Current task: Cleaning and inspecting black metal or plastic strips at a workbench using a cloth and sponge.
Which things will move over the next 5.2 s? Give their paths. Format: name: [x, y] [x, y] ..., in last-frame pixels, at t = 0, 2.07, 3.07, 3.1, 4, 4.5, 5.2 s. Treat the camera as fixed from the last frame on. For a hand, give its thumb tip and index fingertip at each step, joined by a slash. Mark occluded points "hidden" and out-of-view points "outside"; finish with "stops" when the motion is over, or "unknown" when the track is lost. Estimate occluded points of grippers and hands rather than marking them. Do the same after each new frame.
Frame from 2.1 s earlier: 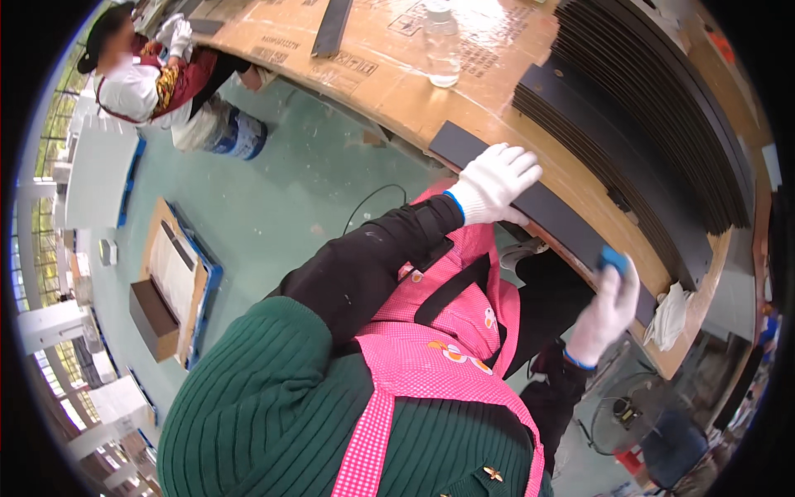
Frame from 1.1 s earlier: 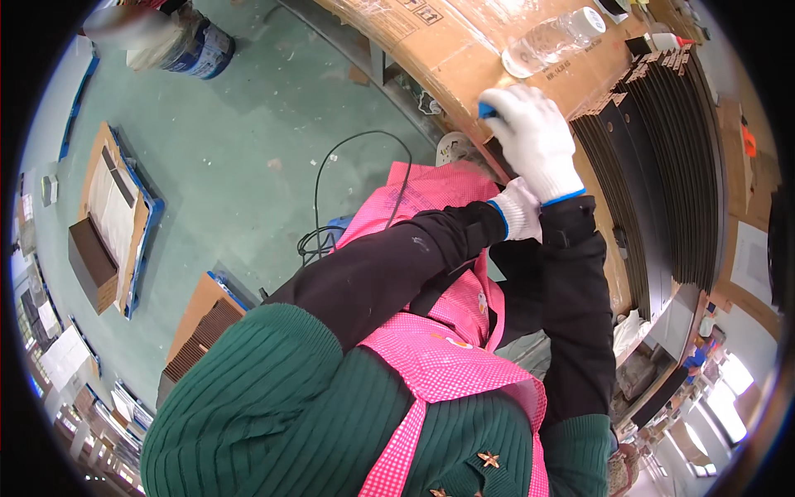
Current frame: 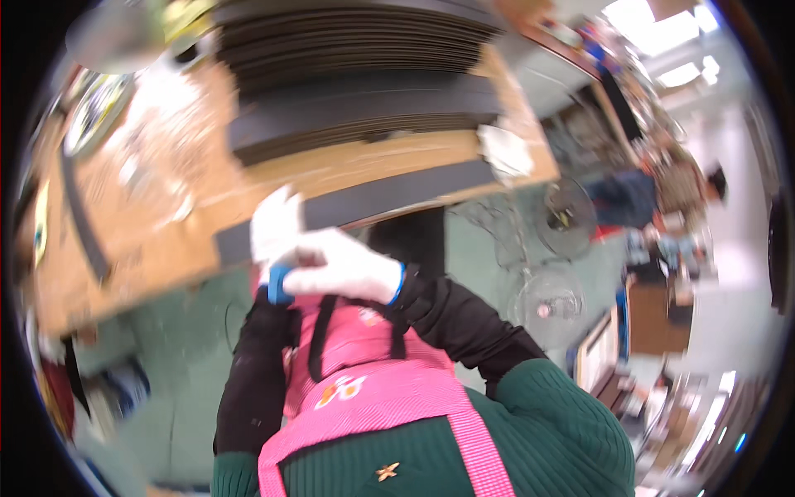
long black strip: [360, 201] [434, 192] outside outside outside hidden hidden
small blue sponge block: [280, 283] [477, 218] [458, 152] [457, 154] [460, 150] [458, 151] [417, 160]
left hand: [299, 207]/[287, 193] [371, 241]/[363, 188] outside outside outside outside [362, 204]/[345, 159]
right hand: [288, 288]/[275, 274] [428, 233]/[424, 212] [454, 166]/[444, 155] [453, 166]/[443, 156] [459, 172]/[442, 161] [458, 166]/[441, 155] [412, 175]/[396, 161]

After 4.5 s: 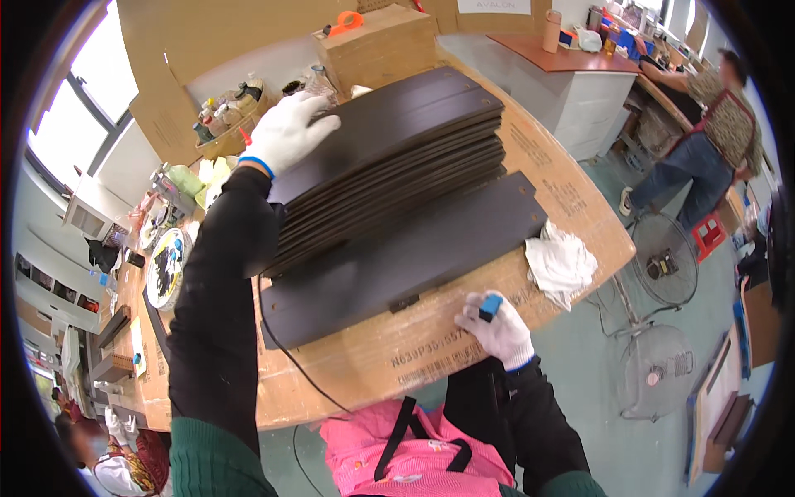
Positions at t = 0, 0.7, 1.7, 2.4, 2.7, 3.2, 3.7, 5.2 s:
small blue sponge block: [489, 307] [424, 340] [266, 358] hidden hidden hidden [268, 360] [268, 360]
white cloth: [560, 263] [560, 263] [558, 268] [530, 297] [522, 298] [557, 304] [588, 362] [603, 261]
long black strip: [412, 271] [412, 271] [412, 271] [413, 250] [413, 249] [455, 264] [469, 324] [464, 333]
left hand: [335, 121]/[327, 113] [396, 379]/[373, 336] [279, 361]/[264, 367] [333, 314]/[307, 287] [326, 316]/[302, 289] [344, 355]/[327, 322] [377, 388]/[364, 355] [383, 391]/[370, 349]
right hand: [505, 308]/[488, 295] [443, 344]/[424, 331] [511, 249]/[535, 224] [514, 305]/[528, 276] [505, 305]/[518, 280] [534, 292]/[544, 282] [601, 349]/[598, 324] [594, 247]/[595, 239]

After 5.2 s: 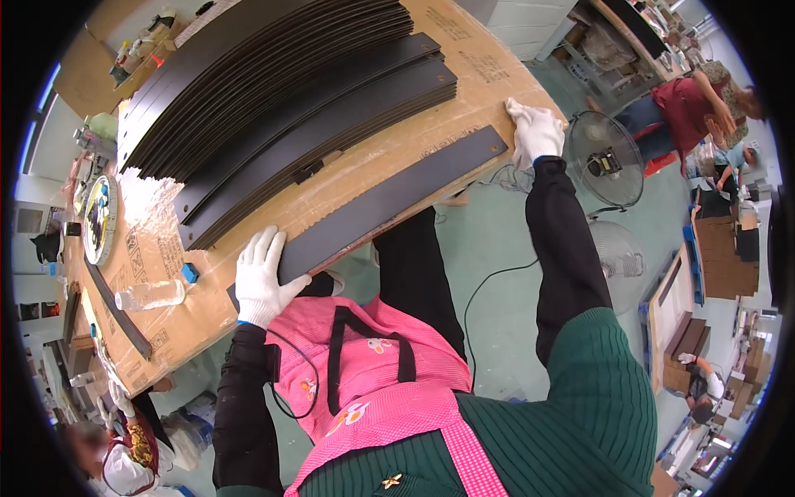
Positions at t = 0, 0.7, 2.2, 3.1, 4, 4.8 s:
white cloth: [528, 128] [501, 127] [437, 143] stops
right hand: [518, 116]/[519, 110] [496, 124]/[498, 115] [429, 162]/[430, 132] stops

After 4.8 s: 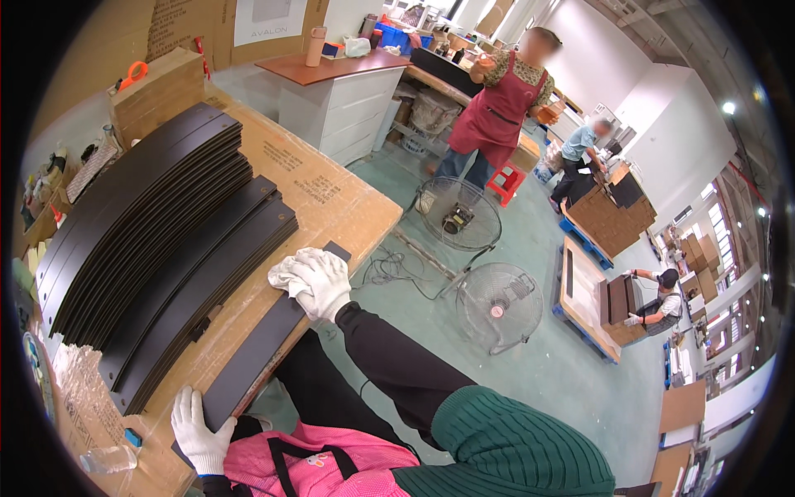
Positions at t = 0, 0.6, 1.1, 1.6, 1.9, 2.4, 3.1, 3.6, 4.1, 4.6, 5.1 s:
white cloth: [299, 273] [270, 311] [328, 254] [246, 345] [219, 382] [260, 330] [190, 422] [192, 415] [200, 414] [288, 310] [313, 273]
long black strip: [262, 343] [257, 354] [259, 350] [242, 368] [254, 352] stops
left hand: [226, 424]/[195, 396] [235, 417]/[202, 390] [238, 409]/[202, 384] [218, 456]/[169, 424] [207, 457]/[171, 431] [214, 445]/[179, 421] [215, 443]/[180, 422] [210, 444]/[176, 421] [212, 445]/[178, 420] [213, 449]/[179, 421] [213, 458]/[178, 429]
right hand: [297, 291]/[291, 263] [266, 320]/[263, 300] [317, 250]/[313, 237] [246, 360]/[231, 349] [219, 400]/[203, 395] [251, 338]/[244, 324] [197, 442]/[182, 431] [200, 433]/[185, 425] [206, 437]/[198, 427] [275, 316]/[269, 300] [303, 270]/[301, 255]

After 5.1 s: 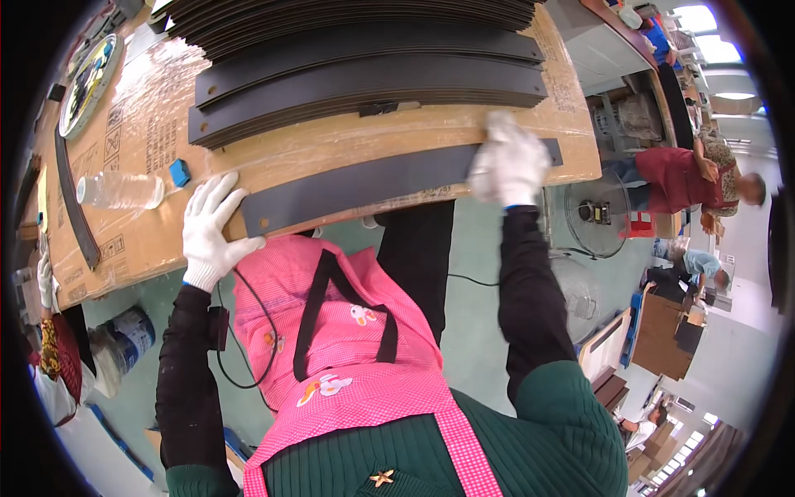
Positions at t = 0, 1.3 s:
white cloth: [503, 152] [337, 329]
long black strip: [404, 174] [435, 222]
left hand: [256, 243]/[243, 192] [317, 289]/[354, 279]
right hand: [499, 141]/[504, 127] [330, 358]/[315, 342]

